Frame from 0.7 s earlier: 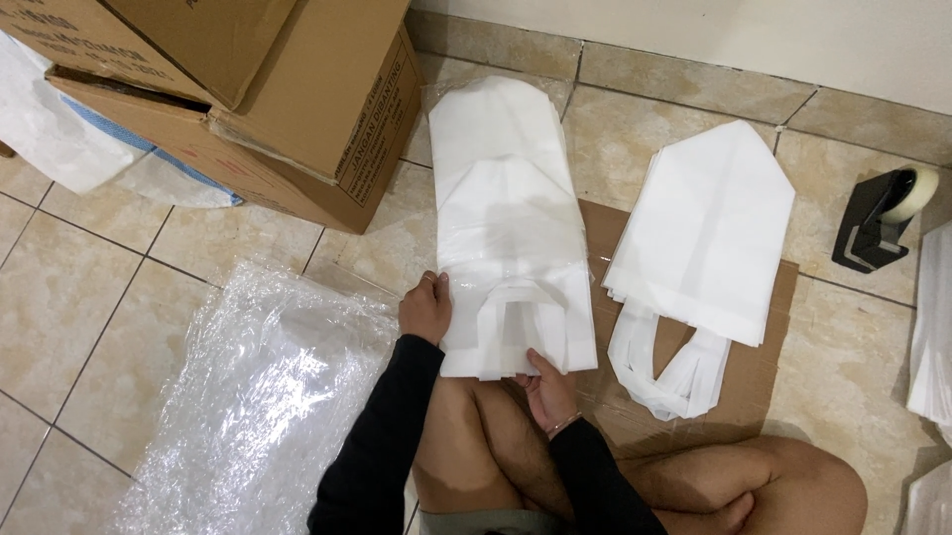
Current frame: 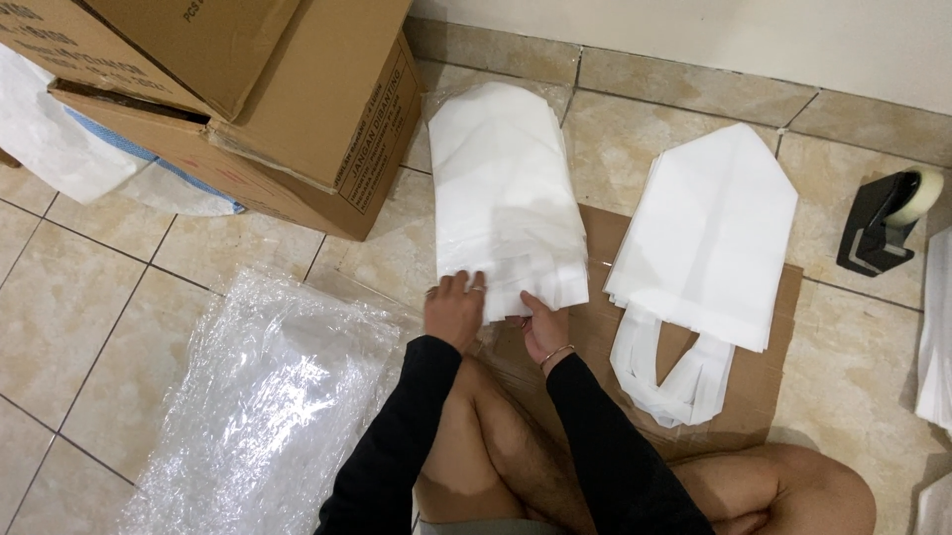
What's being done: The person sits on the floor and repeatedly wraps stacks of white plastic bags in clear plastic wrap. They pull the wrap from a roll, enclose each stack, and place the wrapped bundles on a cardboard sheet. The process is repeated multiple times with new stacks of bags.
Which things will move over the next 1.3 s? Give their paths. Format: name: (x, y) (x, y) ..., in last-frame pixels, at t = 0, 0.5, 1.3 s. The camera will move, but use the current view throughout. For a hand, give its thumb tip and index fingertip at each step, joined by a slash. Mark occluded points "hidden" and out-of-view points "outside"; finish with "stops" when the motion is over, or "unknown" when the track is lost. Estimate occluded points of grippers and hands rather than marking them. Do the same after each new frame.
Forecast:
stack of white bags: (510, 220) (508, 207) (505, 190)
left hand: (479, 291)/(479, 275) (517, 290)/(519, 276) (518, 291)/(518, 293)
right hand: (519, 292)/(528, 287) (543, 292)/(545, 295) (513, 245)/(527, 253)

